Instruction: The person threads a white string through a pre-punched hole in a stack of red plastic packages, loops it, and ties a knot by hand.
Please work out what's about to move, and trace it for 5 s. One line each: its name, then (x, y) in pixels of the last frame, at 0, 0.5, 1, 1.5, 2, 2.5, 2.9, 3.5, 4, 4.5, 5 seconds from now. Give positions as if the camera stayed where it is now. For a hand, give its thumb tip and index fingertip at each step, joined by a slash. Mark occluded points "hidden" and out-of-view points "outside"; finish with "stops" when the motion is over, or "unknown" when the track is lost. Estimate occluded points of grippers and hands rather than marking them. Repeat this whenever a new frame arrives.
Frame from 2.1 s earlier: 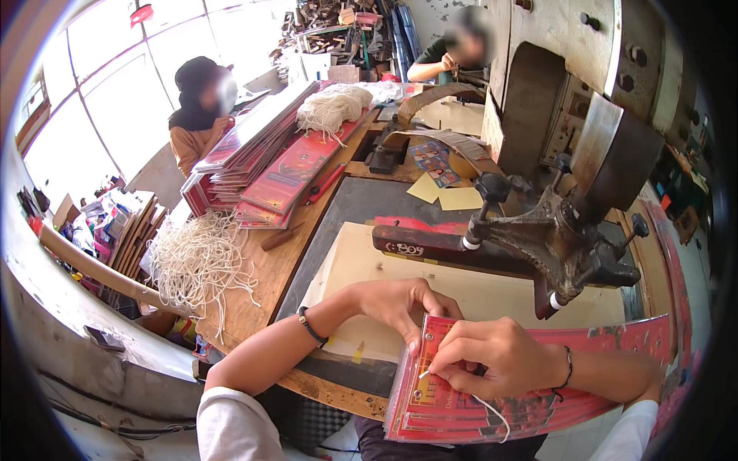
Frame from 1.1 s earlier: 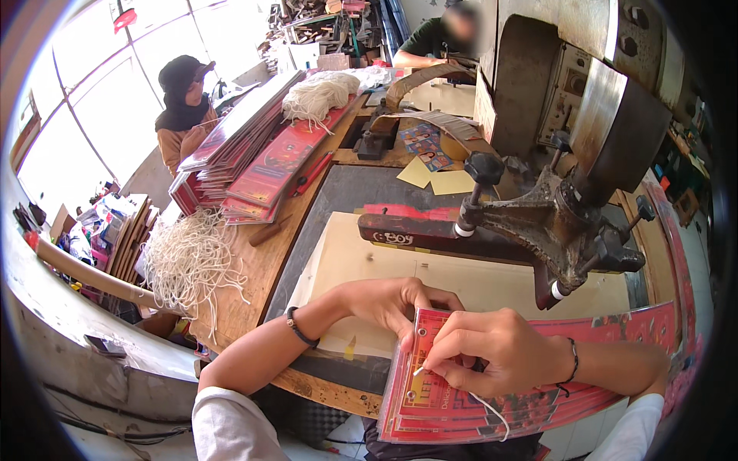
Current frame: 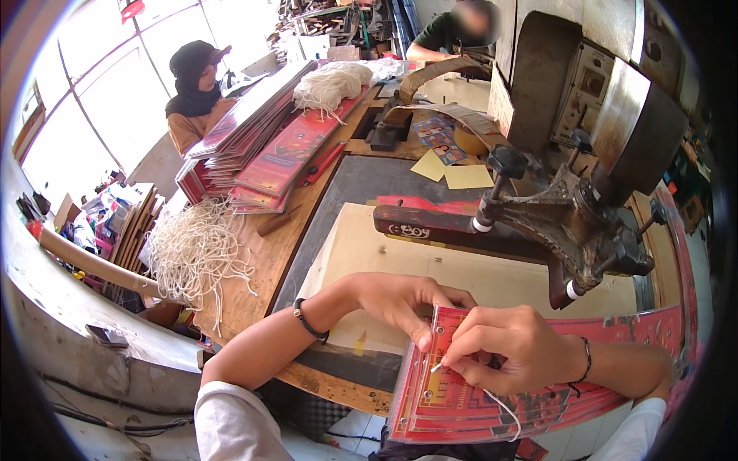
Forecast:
white string: (485, 392) (486, 393) (486, 394) (486, 391) (479, 363) (483, 366) (498, 381) (494, 382) (479, 374) (474, 377) (448, 351)
left hand: (421, 356)/(455, 349) (423, 357)/(452, 350) (417, 357)/(450, 351) (416, 365)/(457, 349) (417, 364)/(447, 345) (419, 365)/(453, 345) (422, 367)/(455, 344) (421, 353)/(453, 342) (432, 324)/(447, 333) (439, 324)/(451, 333) (411, 284)/(394, 297)
right hand: (460, 364)/(454, 359) (461, 365)/(454, 360) (459, 365)/(451, 360) (459, 363)/(450, 359) (461, 335)/(457, 323) (464, 319)/(461, 312) (466, 332)/(468, 323) (458, 338)/(455, 331) (456, 337)/(460, 327) (456, 348)/(456, 338) (456, 392)/(453, 387)

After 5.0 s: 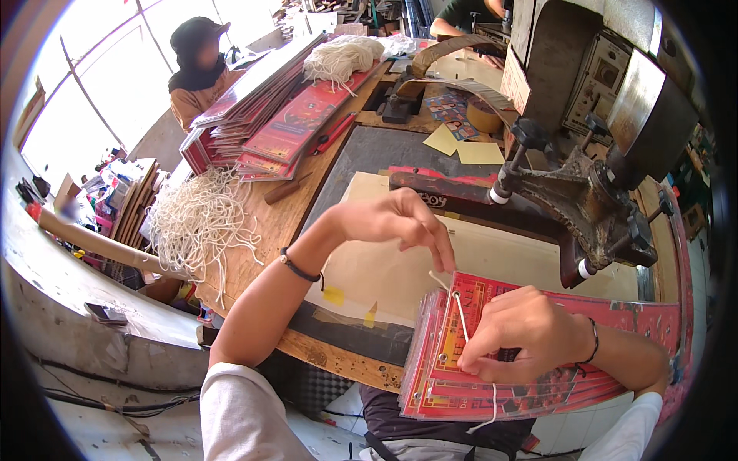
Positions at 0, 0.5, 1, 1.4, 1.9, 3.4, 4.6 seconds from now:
white string: (464, 323) (458, 323) (461, 309) (413, 241) (394, 246) (463, 291) (469, 281)
left hand: (427, 253)/(409, 267) (443, 295)/(424, 287) (381, 195)/(371, 201) (294, 102)/(300, 111) (273, 120)/(278, 128) (454, 300)/(457, 277) (463, 274)/(474, 276)
right hand: (470, 366)/(468, 360) (466, 365)/(463, 365) (469, 367)/(461, 368) (470, 372)/(463, 367) (459, 367)/(450, 358) (475, 322)/(458, 308) (496, 297)/(485, 278)

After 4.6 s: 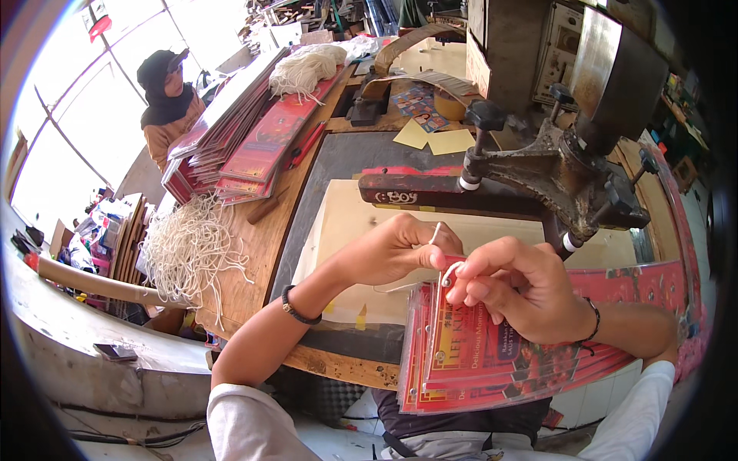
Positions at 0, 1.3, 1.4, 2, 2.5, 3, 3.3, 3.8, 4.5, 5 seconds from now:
white string: (447, 272) (447, 294) (447, 294) (448, 301) stops
stack of red plastic packages: (540, 340) (532, 338) (532, 337) (526, 339) stops
left hand: (440, 266)/(457, 266) (431, 325)/(455, 299) stops
right hand: (475, 285)/(461, 267) (457, 332)/(448, 314) (457, 330)/(446, 315) (454, 369)/(446, 343) (453, 356)/(445, 340) (453, 346)/(443, 332) (456, 343)/(446, 334) (457, 347)/(464, 339) (456, 361)/(449, 354) (446, 380)/(437, 353)

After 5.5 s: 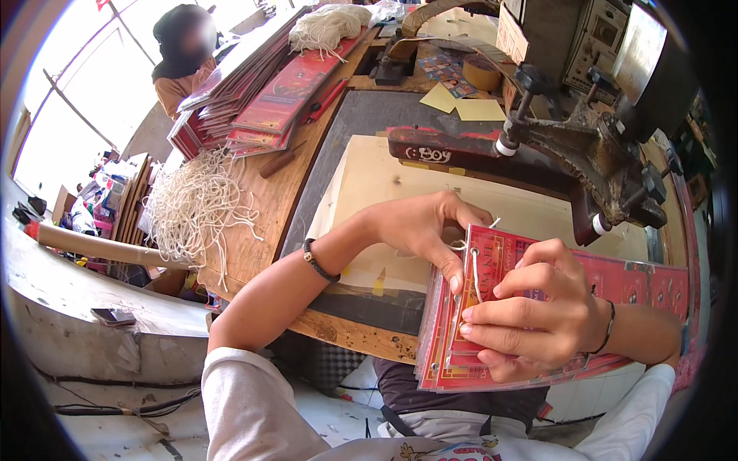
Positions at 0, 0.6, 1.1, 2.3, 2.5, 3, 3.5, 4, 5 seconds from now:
white string: (476, 274) (489, 263) (464, 265) (445, 238) (453, 235) (447, 224) (443, 223) (435, 240) (465, 262)
stack of red plastic packages: (552, 320) (556, 312) (564, 313) (567, 315) (568, 312) (580, 317) (582, 318) (557, 319) (548, 319)
left hand: (453, 301)/(488, 268) (450, 302)/(474, 274) (445, 334)/(468, 309) (440, 276)/(445, 270) (442, 270)/(446, 265) (441, 268)/(445, 268) (436, 268)/(443, 267) (435, 270)/(437, 265) (456, 255)/(459, 244)
right hand: (485, 346)/(480, 325) (482, 350)/(483, 325) (479, 350)/(484, 315) (473, 346)/(462, 314) (474, 343)/(461, 311) (467, 344)/(453, 309) (461, 352)/(459, 295) (460, 354)/(472, 245) (472, 296)/(480, 240)

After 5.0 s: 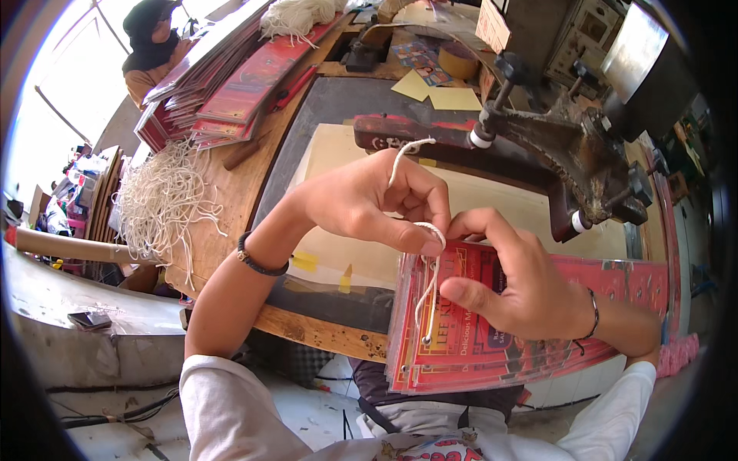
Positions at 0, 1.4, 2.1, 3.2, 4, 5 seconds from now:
white string: (436, 259) (423, 237) (446, 281) (467, 307) (452, 305) (454, 323)
left hand: (426, 252)/(430, 240) (377, 134)/(387, 146) (425, 201)/(438, 191) (456, 247)/(457, 247) (453, 293)/(449, 258) (451, 271)/(417, 257)
right hand: (444, 297)/(453, 236) (449, 274)/(448, 268) (488, 376)/(495, 369) (573, 230)/(530, 236) (437, 301)/(473, 259) (437, 286)/(454, 261)

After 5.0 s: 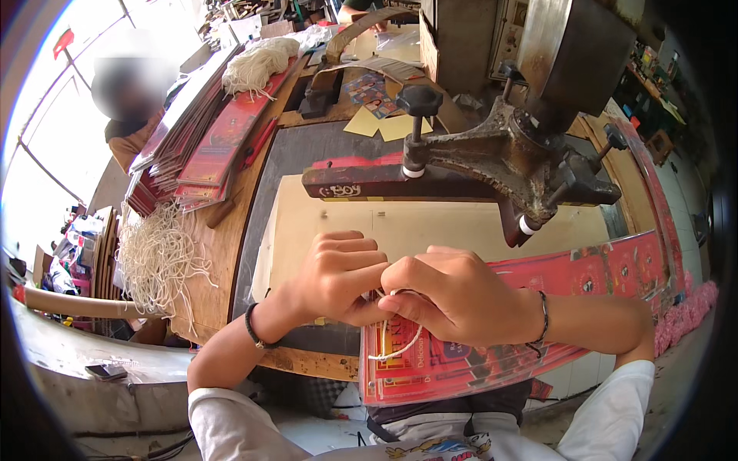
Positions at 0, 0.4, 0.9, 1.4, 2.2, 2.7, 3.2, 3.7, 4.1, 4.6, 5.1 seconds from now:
white string: (409, 340) (410, 333) (403, 311) (405, 311) (420, 349) (413, 352) (408, 350) (412, 346) (425, 348) (409, 327) (407, 331)
left hand: (404, 294)/(372, 286) (375, 277)/(374, 270) (390, 256)/(394, 254) (404, 280)/(390, 268) (391, 306)/(386, 298) (398, 277)/(384, 286) (388, 318)/(385, 299) (388, 310)/(394, 297) (389, 284)/(379, 271) (400, 249)/(414, 236) (404, 279)/(409, 267)
right hand: (384, 310)/(395, 287) (393, 300)/(398, 278) (406, 272)/(408, 250) (403, 269)/(406, 252) (420, 316)/(427, 304) (414, 308)/(421, 295) (402, 325)/(413, 308) (409, 320)/(423, 301) (425, 295)/(423, 290) (421, 283)/(429, 255) (412, 296)/(433, 279)

